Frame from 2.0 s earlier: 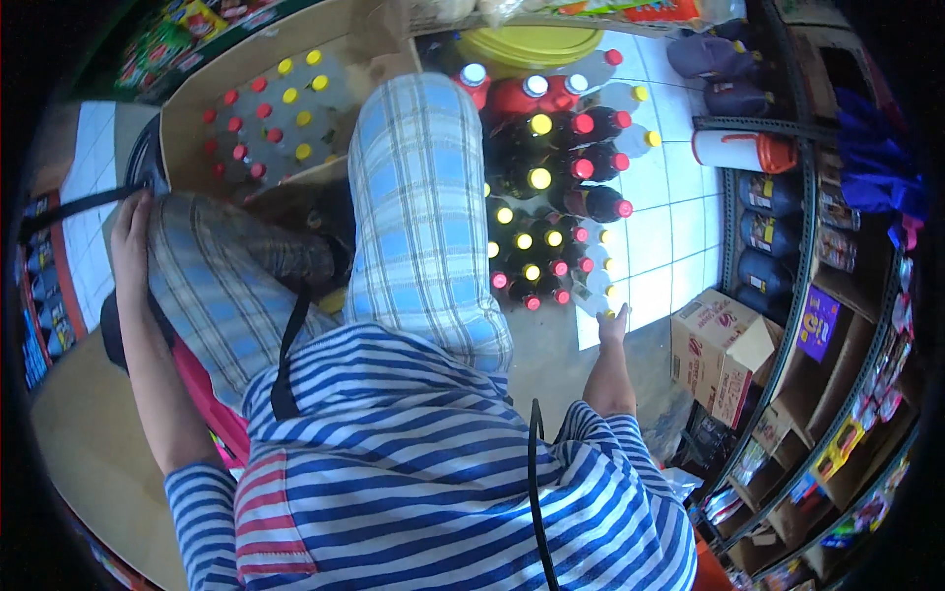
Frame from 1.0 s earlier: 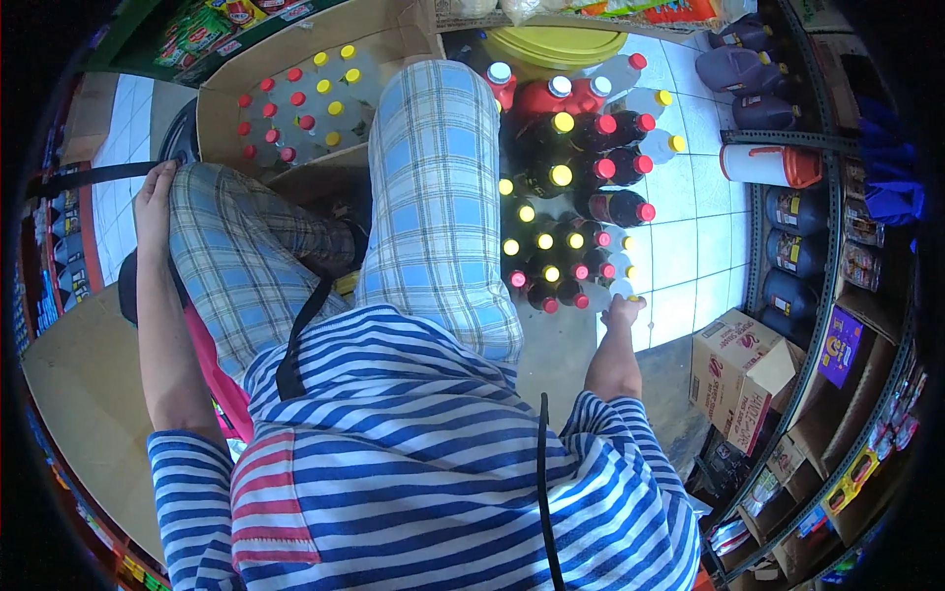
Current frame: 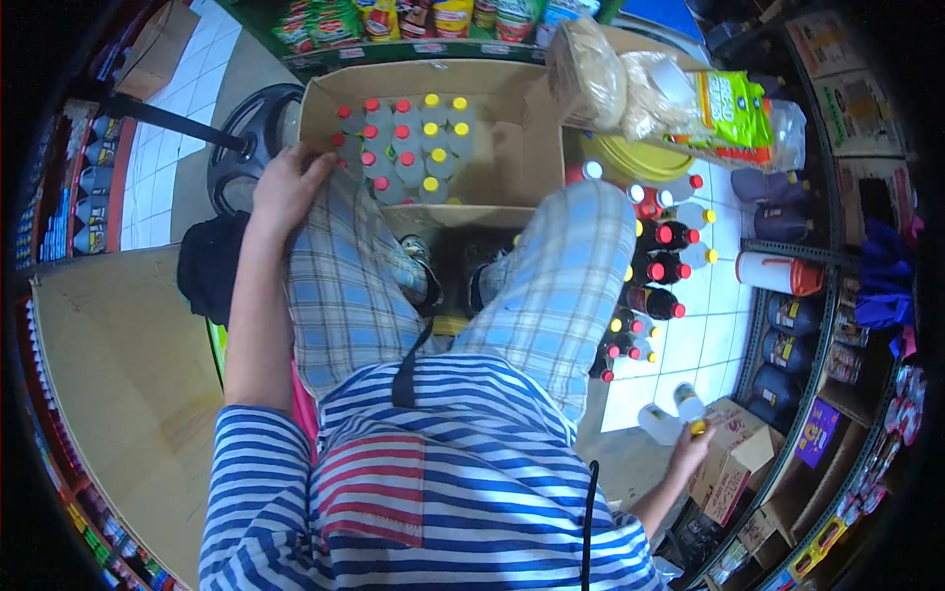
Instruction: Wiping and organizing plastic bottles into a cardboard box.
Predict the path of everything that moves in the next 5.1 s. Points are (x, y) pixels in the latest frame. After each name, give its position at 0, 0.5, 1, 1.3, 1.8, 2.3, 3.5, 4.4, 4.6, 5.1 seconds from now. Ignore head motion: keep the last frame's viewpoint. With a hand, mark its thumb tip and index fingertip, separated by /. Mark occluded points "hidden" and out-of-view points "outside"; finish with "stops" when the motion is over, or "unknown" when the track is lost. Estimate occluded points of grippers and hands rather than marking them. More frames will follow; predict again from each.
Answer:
pair of small clear yellow-capped bottles: (675, 415) (660, 129) (490, 169) (481, 183) (480, 185) (477, 185) (461, 177) stops
left hand: (329, 157)/(320, 154) (319, 162)/(311, 161) (316, 163)/(310, 160) (318, 162)/(311, 160) (315, 166)/(310, 162) (316, 168)/(311, 164) (277, 160)/(282, 160) stops
right hand: (691, 426)/(705, 419) (727, 179)/(753, 152) (501, 169)/(501, 151) (487, 185)/(490, 167) (484, 200)/(503, 189) (476, 199)/(490, 186) (730, 301)/(722, 298) (636, 350)/(655, 328) stops

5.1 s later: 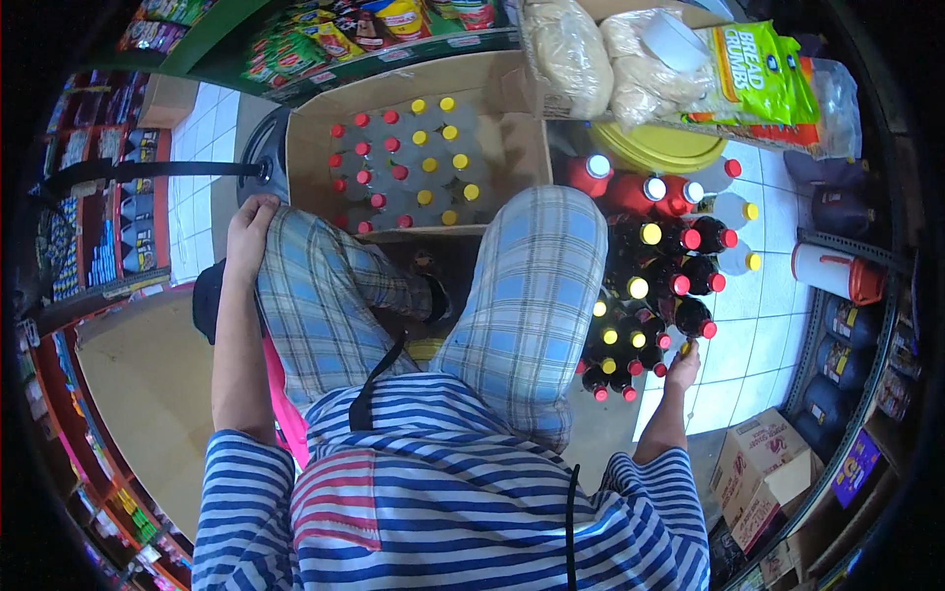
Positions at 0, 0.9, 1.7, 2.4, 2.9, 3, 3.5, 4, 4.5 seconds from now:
pair of small clear yellow-capped bottles: (676, 349) (718, 418) (499, 129) (510, 134) (513, 135) (520, 134) (509, 136) (487, 124) (487, 124)
right hand: (680, 356)/(691, 338) (733, 451)/(751, 432) (515, 114)/(510, 92) (503, 135)/(522, 111) (498, 129)/(530, 128) (510, 121)/(546, 104) (498, 120)/(516, 108) (432, 119)/(458, 99) (454, 302)/(447, 258)

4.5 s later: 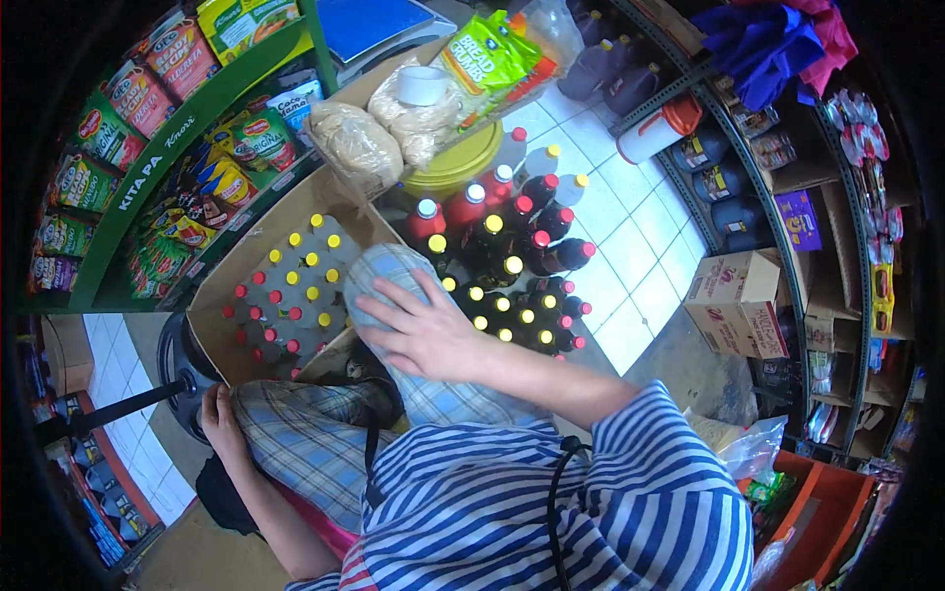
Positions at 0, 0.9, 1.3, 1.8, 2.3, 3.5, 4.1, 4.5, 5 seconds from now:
large clear yellow-capped bottle: (569, 189) (569, 189) (569, 189) (572, 189) (591, 195) (553, 160) (314, 224) (337, 213) (346, 206)
right hand: (395, 361)/(369, 333) (558, 235)/(557, 226) (578, 188)/(596, 180) (575, 180)/(588, 179) (591, 189)/(604, 183) (674, 203)/(667, 169) (340, 219)/(339, 184) (339, 218)/(339, 194) (343, 216)/(355, 182)

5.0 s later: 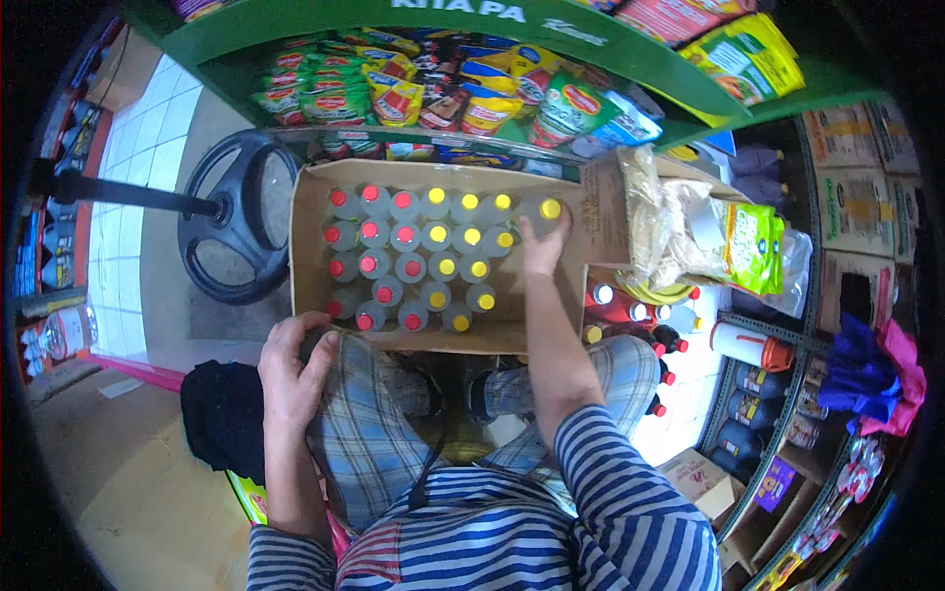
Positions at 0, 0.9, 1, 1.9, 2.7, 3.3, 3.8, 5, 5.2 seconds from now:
large clear yellow-capped bottle: (681, 318) (681, 318) (680, 318) (717, 351) (596, 328) (537, 253) stops
large dark soy sauce bottle with yellow cap: (623, 352) (623, 352) (623, 352) (623, 352) hidden hidden hidden (598, 340) (646, 359)
left hand: (331, 340)/(321, 322) (299, 320)/(298, 315) (296, 316)/(296, 312) (284, 309)/(285, 305) (310, 321)/(309, 309) (324, 330)/(319, 318) (321, 319)/(318, 309) stops
right hand: (526, 220)/(563, 206) (694, 313)/(708, 312) (689, 313)/(701, 315) (741, 363)/(745, 373) (629, 314)/(652, 299) (541, 250)/(559, 239) (586, 325)/(604, 268) (599, 330)/(618, 324) (672, 371)/(685, 357)

